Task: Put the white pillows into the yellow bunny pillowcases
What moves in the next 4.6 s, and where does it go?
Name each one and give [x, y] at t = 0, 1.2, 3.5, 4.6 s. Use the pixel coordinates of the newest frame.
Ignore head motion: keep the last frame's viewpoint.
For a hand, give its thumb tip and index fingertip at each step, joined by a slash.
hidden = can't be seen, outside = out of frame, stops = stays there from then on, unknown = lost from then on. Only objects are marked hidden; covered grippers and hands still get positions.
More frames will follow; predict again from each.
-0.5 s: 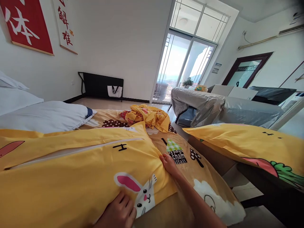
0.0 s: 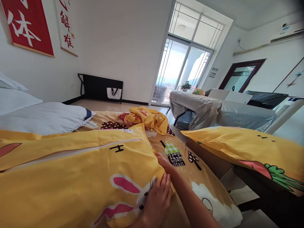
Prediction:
white pillow in yellow bunny pillowcase: [81, 174] [82, 172] [111, 158] [110, 157]
left hand: [171, 195]/[170, 184] [169, 194]/[165, 195] [108, 190]/[115, 181] [124, 177]/[127, 172]
right hand: [148, 155]/[147, 159] [149, 149]/[147, 151] [158, 185]/[151, 178] [164, 181]/[159, 179]

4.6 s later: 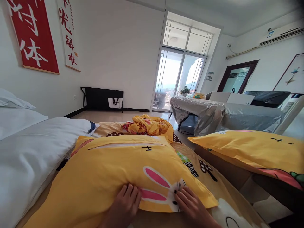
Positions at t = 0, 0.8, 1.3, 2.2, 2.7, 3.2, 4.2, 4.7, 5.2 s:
left hand: [135, 197]/[139, 191] [156, 202]/[155, 196] [159, 197]/[155, 200] [161, 198]/[160, 201] [182, 201]/[178, 197] [179, 197]/[178, 200] [186, 197]/[185, 200] [192, 209]/[188, 205] [197, 215]/[194, 209]
right hand: [181, 199]/[174, 197] [166, 198]/[163, 201] [169, 195]/[164, 195] [187, 197]/[180, 192] [187, 199]/[180, 195] [196, 197]/[189, 192] [200, 184]/[197, 187] [194, 186]/[191, 188] [208, 210]/[206, 208]

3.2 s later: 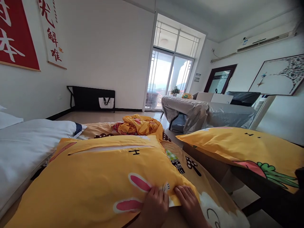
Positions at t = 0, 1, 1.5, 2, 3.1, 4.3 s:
white pillow in yellow bunny pillowcase: [105, 176] [105, 178] [104, 180] [105, 181] [107, 181] [105, 182]
left hand: [165, 195]/[164, 199] [171, 195]/[170, 198] [176, 206]/[173, 203] [182, 211]/[179, 205] [149, 161]/[150, 153] [149, 165]/[149, 155]
right hand: [180, 194]/[174, 189] [184, 181]/[182, 184] [179, 184]/[176, 185] [191, 205]/[190, 203] [185, 190]/[184, 189] unknown

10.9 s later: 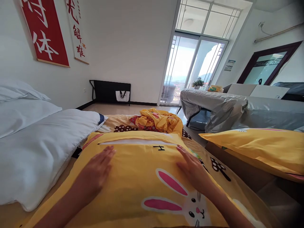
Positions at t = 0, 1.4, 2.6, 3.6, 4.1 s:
white pillow in yellow bunny pillowcase: [135, 177] [139, 176] [138, 166] [131, 170] [132, 170]
left hand: [119, 164]/[124, 150] [105, 148]/[112, 142] [100, 143]/[103, 141] [97, 149]/[99, 147] [97, 146]/[100, 147]
right hand: [179, 164]/[176, 151] [188, 155]/[184, 147] unknown

